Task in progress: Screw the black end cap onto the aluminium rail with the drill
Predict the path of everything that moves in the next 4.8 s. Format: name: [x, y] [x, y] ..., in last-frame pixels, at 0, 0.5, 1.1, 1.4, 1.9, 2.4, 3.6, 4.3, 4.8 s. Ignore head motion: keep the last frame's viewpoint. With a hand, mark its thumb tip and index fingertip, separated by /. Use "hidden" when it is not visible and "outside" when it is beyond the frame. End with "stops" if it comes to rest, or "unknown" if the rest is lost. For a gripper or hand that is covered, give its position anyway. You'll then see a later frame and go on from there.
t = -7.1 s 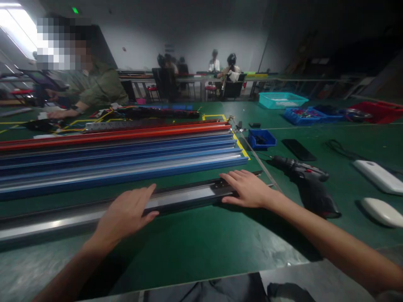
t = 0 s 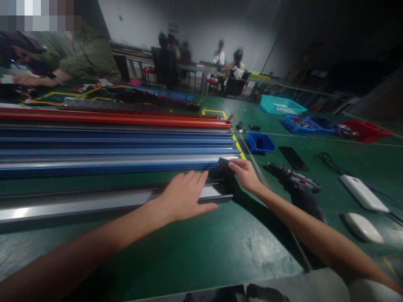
black-edged aluminium rail: [82, 206] [94, 208] [95, 202] stops
black end cap: [223, 169] [224, 172] [224, 174] [226, 177] [226, 180] [226, 179] [223, 184] [219, 186] [221, 191]
left hand: [217, 205]/[206, 174] [197, 211]/[191, 193] [196, 212]/[191, 194] [195, 213]/[190, 194] [195, 212]/[191, 194] [195, 213]/[192, 193] [195, 210]/[189, 193] [190, 208]/[187, 190] [189, 208]/[187, 190]
right hand: [227, 163]/[229, 171] [227, 165]/[227, 170] [226, 172]/[228, 176] [229, 173]/[231, 177] [229, 174]/[230, 179] [219, 179]/[226, 181] [224, 175]/[231, 185] [222, 185]/[224, 192] [227, 196]/[233, 197]

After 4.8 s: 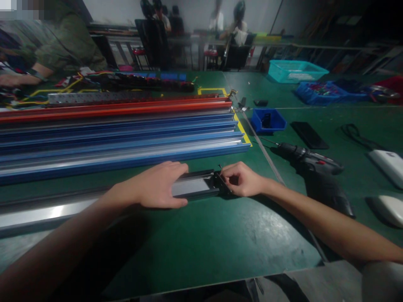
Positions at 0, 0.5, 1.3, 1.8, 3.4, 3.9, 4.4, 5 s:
black-edged aluminium rail: [76, 208] [70, 208] [60, 210] [62, 212] [67, 210] [83, 206] [104, 200] [25, 216]
black end cap: [221, 181] [222, 185] [210, 184] [211, 186] [199, 190] [212, 192] [202, 191] [191, 190]
left hand: [186, 202]/[183, 183] [185, 200]/[181, 182] [182, 201]/[178, 183] [182, 203]/[179, 185] [202, 200]/[214, 180] [215, 200]/[222, 179] [202, 203]/[192, 178] [173, 209]/[172, 180]
right hand: [228, 187]/[235, 188] [230, 192]/[233, 193] [216, 191]/[217, 191] [211, 206]/[204, 170] [197, 199]/[196, 180] [194, 196]/[184, 177] unknown

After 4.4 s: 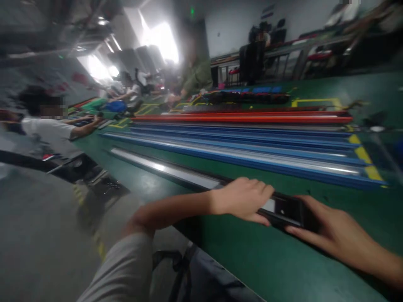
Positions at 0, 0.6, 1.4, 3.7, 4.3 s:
black-edged aluminium rail: [195, 179] [167, 170] stops
black end cap: [283, 213] [265, 205] [247, 196] [252, 198] [252, 198]
small black screw: hidden hidden hidden [324, 204] [293, 152]
left hand: [273, 226]/[265, 194] [238, 213]/[243, 186] [239, 199]/[233, 180] [298, 197]/[299, 204] [284, 163]/[286, 172]

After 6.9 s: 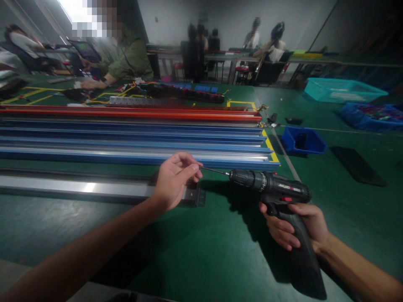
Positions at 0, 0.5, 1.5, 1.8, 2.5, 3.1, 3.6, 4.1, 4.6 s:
black cordless drill: [282, 198] [283, 201] [289, 197] [292, 192] [296, 186] [290, 188] [317, 212] [316, 222] [305, 213]
small black screw: [201, 166] [201, 165] [204, 161] [211, 152] [220, 141] [217, 151] [230, 175] [228, 190] [225, 193]
left hand: [203, 168]/[194, 164] [201, 167]/[193, 165] [192, 155]/[192, 150] [195, 155]/[199, 167] [193, 203]/[198, 187] [202, 192]/[200, 180] [200, 205]/[202, 189] [197, 205]/[206, 181] [199, 206]/[205, 180]
right hand: [286, 205]/[262, 210] [291, 216]/[262, 212] [294, 217]/[270, 210] [296, 211]/[273, 203] [296, 203]/[275, 194] [289, 204]/[269, 196] [316, 231]/[294, 223] [315, 238]/[293, 234] [296, 223]/[306, 231]

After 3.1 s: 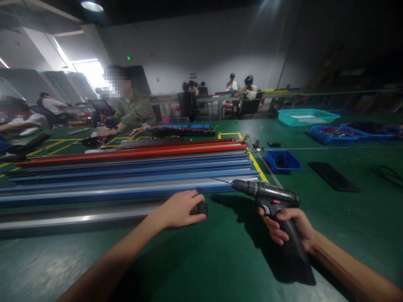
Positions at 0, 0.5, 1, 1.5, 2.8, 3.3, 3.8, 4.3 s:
black cordless drill: [273, 202] [299, 221] [301, 230] [293, 224] [276, 221] stops
small black screw: [213, 178] [227, 198] [228, 213] [225, 216] [220, 212] stops
left hand: [204, 218]/[201, 206] [204, 231]/[204, 215] [201, 231]/[207, 206] [203, 231]/[206, 205] [167, 158]/[166, 152] stops
right hand: [277, 217]/[261, 213] [305, 240]/[288, 237] [306, 248]/[290, 248] [289, 236]/[302, 244] [245, 155]/[243, 148] [229, 147]/[232, 141] [228, 146]/[232, 140] [228, 145]/[232, 138]

